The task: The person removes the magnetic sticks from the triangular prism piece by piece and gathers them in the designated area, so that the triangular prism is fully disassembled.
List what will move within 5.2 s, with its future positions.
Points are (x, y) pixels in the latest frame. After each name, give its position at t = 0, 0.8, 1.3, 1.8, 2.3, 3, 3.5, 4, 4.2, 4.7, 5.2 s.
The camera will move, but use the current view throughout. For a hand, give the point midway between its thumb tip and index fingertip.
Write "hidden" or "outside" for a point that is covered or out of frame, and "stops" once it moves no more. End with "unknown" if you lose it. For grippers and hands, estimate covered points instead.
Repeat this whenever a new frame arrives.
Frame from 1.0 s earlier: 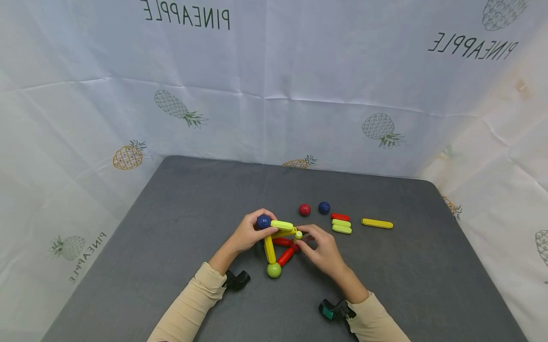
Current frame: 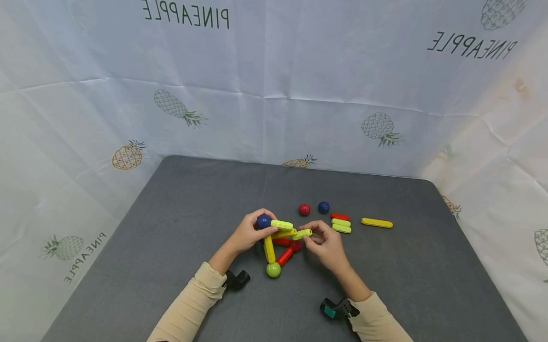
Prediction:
short lime-green magnetic stick: (302, 234) (338, 236) stops
short lime-green magnetic stick: (282, 225) (282, 225) (282, 225) (282, 225) (282, 225) (282, 225) (281, 224) (297, 213) (310, 217) (334, 235) (339, 241)
right hand: (304, 236) (342, 237) (347, 238) (350, 238) (349, 231) (290, 227) (283, 227) (301, 217) (313, 220) (340, 238) (344, 245)

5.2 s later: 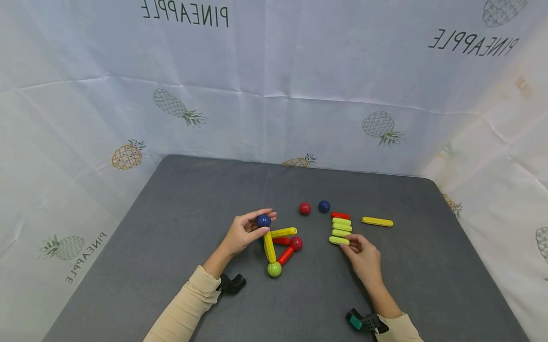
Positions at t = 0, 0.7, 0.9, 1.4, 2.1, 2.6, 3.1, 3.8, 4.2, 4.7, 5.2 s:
long yellow magnetic stick: (284, 232) (284, 232) (284, 232) (284, 232) (283, 232) (284, 232) (287, 226) (349, 217) (378, 224) (380, 228) (380, 228)
left hand: (270, 222) (270, 222) (269, 222) (269, 222) (269, 222) (269, 222) (269, 222) (268, 221) (268, 222) (264, 232) (272, 235)
right hand: (345, 245) (351, 242) (348, 238) (318, 233) (288, 234) (289, 235) (297, 228) (362, 219) (391, 227) (395, 230) (398, 231)

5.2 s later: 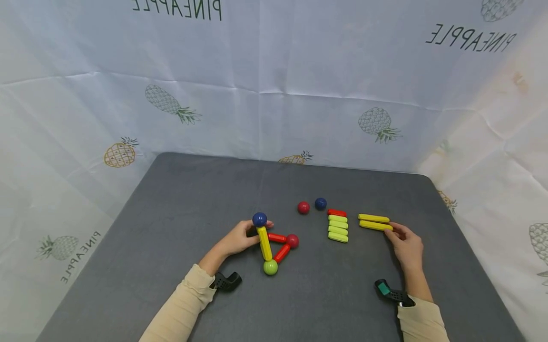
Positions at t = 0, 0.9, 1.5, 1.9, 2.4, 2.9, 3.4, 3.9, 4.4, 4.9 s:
red magnetic ball: (293, 241) (293, 241) (293, 241) (292, 241) (294, 245) (300, 238) (306, 223) (310, 218) stops
right hand: (394, 228) (376, 219) (297, 241) (288, 244) (288, 249) (293, 243) (306, 224) (309, 217) (310, 214) (277, 215)

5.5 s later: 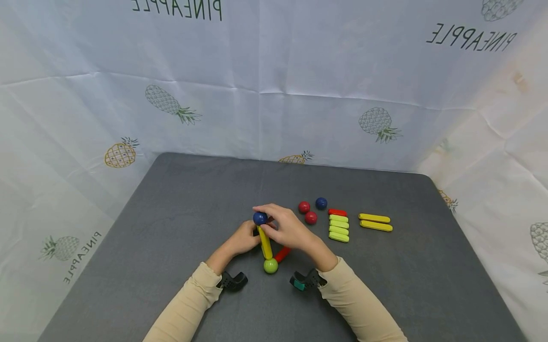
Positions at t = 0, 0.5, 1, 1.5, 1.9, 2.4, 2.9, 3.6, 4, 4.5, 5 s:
blue magnetic ball: (260, 219) (261, 218) (262, 218) (268, 210) (280, 212) stops
right hand: (256, 219) (257, 221) (258, 221) (264, 213) (278, 212) (280, 211) (281, 209) (277, 207) (263, 220) (258, 226) (263, 223)

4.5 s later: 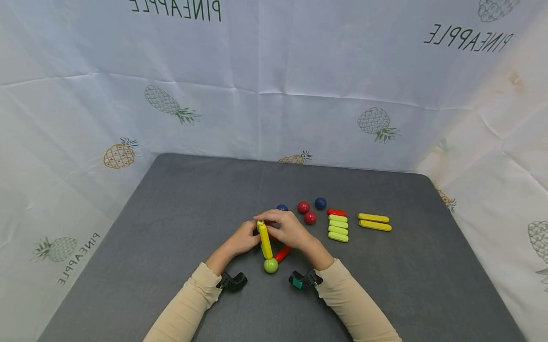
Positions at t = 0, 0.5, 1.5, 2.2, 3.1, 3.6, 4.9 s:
short lime-green magnetic stick: (259, 224) (264, 220) (327, 236) (337, 244) stops
right hand: (257, 225) (263, 223) (332, 239) (345, 249) (338, 241) (295, 233) (275, 235)

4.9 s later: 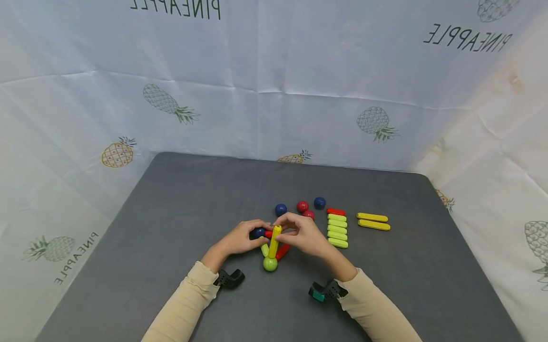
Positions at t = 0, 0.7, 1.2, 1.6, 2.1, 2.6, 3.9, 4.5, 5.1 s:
long yellow magnetic stick: (275, 241) (284, 238) (315, 225) (368, 223) (377, 230) stops
right hand: (274, 234) (292, 237) (328, 224) (383, 224) (391, 233) (392, 234) (301, 243) (281, 253) (282, 254)

